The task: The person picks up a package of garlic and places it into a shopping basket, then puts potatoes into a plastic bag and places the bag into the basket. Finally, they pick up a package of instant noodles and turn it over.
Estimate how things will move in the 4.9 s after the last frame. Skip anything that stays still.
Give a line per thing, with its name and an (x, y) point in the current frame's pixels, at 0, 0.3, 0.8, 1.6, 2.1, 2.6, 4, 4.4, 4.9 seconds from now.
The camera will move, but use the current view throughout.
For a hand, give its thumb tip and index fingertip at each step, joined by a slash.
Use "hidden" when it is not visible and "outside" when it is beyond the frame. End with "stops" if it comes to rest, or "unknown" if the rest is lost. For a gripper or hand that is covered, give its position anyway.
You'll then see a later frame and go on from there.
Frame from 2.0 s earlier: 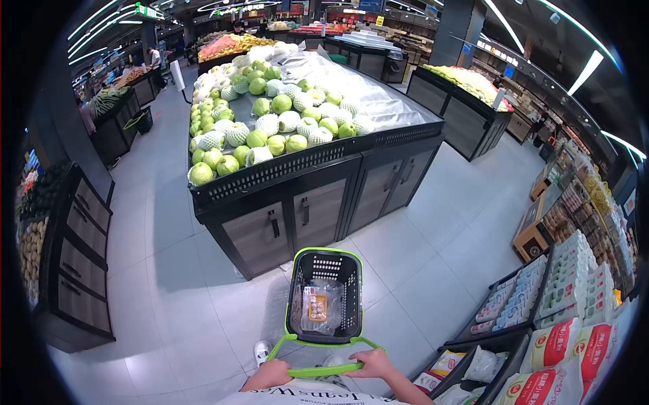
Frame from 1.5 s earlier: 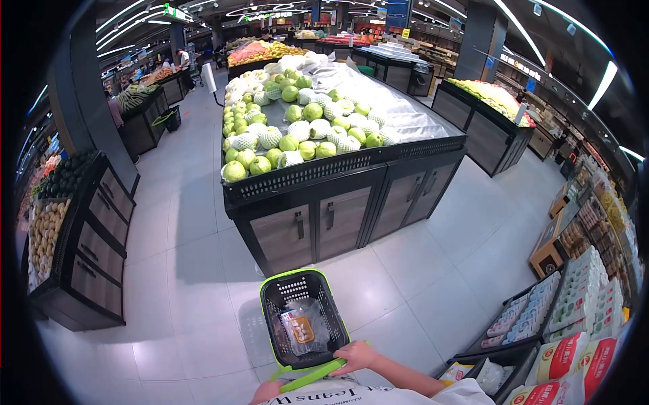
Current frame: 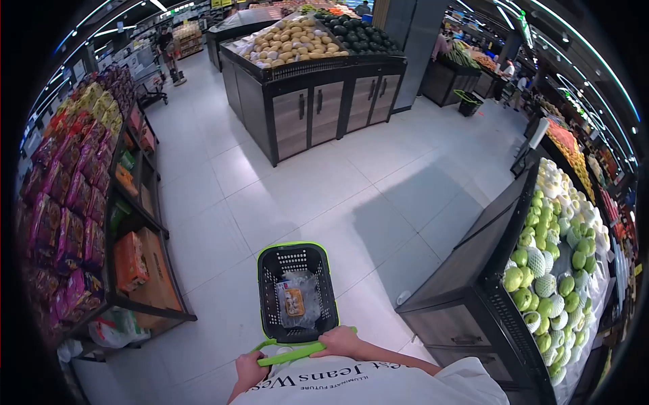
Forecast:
black shopping basket with green rim and handle: (296, 292) (297, 276) (279, 249) (249, 194) (243, 151) (223, 141) (191, 105) (189, 101) (183, 89)
left hand: (267, 361)/(263, 359) (280, 361)/(276, 361) (295, 329)/(287, 330) (266, 260)/(261, 264) (262, 211)/(259, 213) (248, 195)/(244, 195) (189, 144)/(188, 144) (182, 136)/(181, 135) (176, 112)/(172, 111)
right hand: (314, 357)/(331, 345) (327, 347)/(340, 332) (333, 307)/(347, 291) (305, 244)/(317, 231) (292, 183)/(300, 179) (278, 170)/(281, 170) (208, 125)/(216, 126) (207, 116)/(209, 117) (189, 102)/(197, 104)

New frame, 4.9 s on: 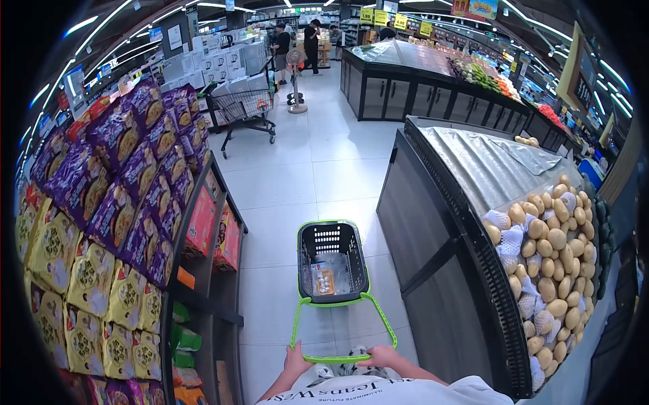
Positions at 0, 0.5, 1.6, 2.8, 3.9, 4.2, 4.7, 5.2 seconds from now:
black shopping basket with green rim and handle: (333, 262) (332, 197) (333, 131) (365, 102) (395, 95) (403, 97) (416, 98) (430, 104)
left hand: (316, 363)/(300, 341) (315, 270)/(305, 255) (294, 162)/(297, 159) (335, 115)/(333, 112) (360, 100)/(364, 98) (371, 100)/(373, 101) (390, 96)/(391, 97) (398, 99)/(399, 100)
right hand: (359, 367)/(372, 359) (346, 268)/(358, 269) (310, 163)/(320, 172) (341, 114)/(346, 123) (366, 101)/(369, 107) (378, 102)/(380, 105) (395, 104)/(395, 105) (401, 102)/(401, 104)

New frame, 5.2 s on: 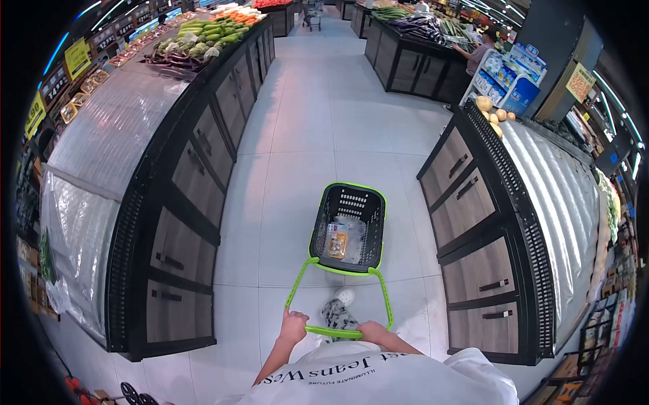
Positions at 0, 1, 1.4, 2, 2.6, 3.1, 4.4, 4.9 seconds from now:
black shopping basket with green rim and handle: (348, 229) (363, 131) (364, 113) (385, 96) (419, 100) (421, 93) (423, 152) (417, 165)
clear plastic bag: hidden hidden hidden hidden hidden hidden (417, 170) (401, 186)
left hand: (302, 325)/(306, 322) (319, 203)/(319, 202) (319, 167)/(322, 167) (345, 134)/(340, 132) (376, 109)/(370, 103) (389, 96)/(388, 92) (396, 146)/(400, 145) (394, 185)/(402, 185)
right hand: (357, 339)/(358, 336) (362, 214)/(363, 216) (357, 184)/(358, 186) (379, 147)/(380, 149) (395, 127)/(395, 129) (385, 103)/(386, 108) (408, 179)/(411, 187) (399, 184)/(400, 192)

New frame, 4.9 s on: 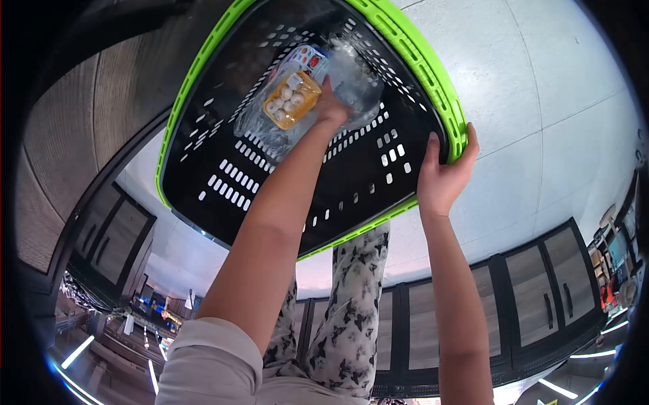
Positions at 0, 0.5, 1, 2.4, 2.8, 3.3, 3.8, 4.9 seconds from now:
black shopping basket with green rim and handle: (309, 127) (302, 117) (297, 131) (303, 154) (307, 158) (259, 184) stops
clear plastic bag: hidden hidden hidden (313, 130) (327, 131) (266, 236) hidden (128, 394)
clear plastic bag: (355, 86) (346, 82) (365, 154) (329, 89) stops
left hand: (345, 99)/(326, 76) (347, 105)/(347, 105) (352, 212)/(358, 216) (298, 129)/(278, 121) (334, 156)/(333, 154) (285, 307)/(289, 292) unknown
right hand: (435, 136)/(468, 125) (439, 97)/(473, 78) (441, 89)/(477, 72) (431, 86)/(474, 77) (437, 87)/(479, 81) (278, 251)/(343, 196) unknown

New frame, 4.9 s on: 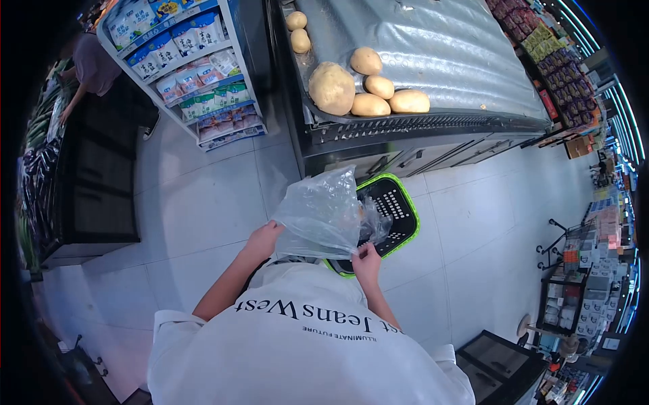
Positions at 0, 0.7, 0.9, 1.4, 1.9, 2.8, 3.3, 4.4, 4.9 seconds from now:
clear plastic bag: (317, 215) (326, 174) (309, 129) outside (348, 1) (379, 33) (347, 27) outside outside
left hand: (271, 238)/(281, 227) (285, 168)/(312, 142) (262, 112)/(286, 96) outside (336, 6)/outside (364, 27)/(382, 22) (333, 9)/(348, 4) outside (308, 22)/(312, 24)
right hand: (353, 251)/(359, 253) (367, 207)/(372, 224) (343, 159)/(344, 177) outside outside (377, 40)/(388, 42) (354, 38)/(367, 24) (309, 26)/(315, 35) (302, 39)/(317, 49)

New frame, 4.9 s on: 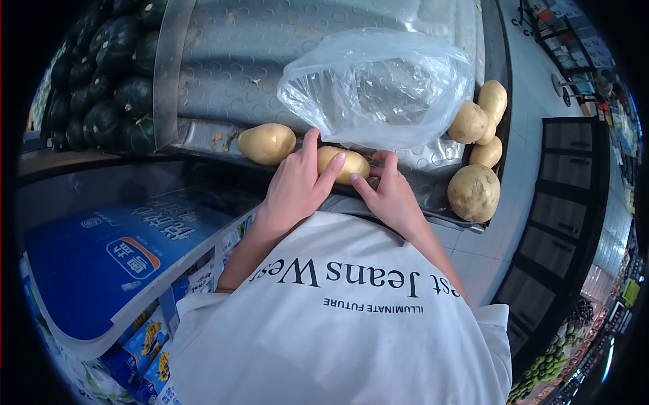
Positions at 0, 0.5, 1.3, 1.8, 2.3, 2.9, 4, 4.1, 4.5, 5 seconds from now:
smooth oval yellow potato: (343, 165) (343, 165) (339, 170) (360, 181) (394, 160) (398, 80) (388, 62) stops
left hand: (336, 155)/(318, 138) (337, 154)/(318, 145) (324, 198)/(297, 160) (321, 219)/(322, 228) (355, 193)/(388, 225) (390, 80)/(355, 43) (189, 131)/(177, 110) (197, 148)/(188, 128) (228, 136)/(230, 150) (231, 131)/(231, 138)
right hand: (356, 178)/(378, 160) (350, 181)/(377, 157) (352, 204)/(390, 148) (359, 222)/(453, 159) (382, 209)/(470, 122) (435, 52)/(456, 47) (336, 170)/(340, 136) (308, 185)/(317, 149) (287, 173)/(305, 150) (281, 179)/(301, 148)

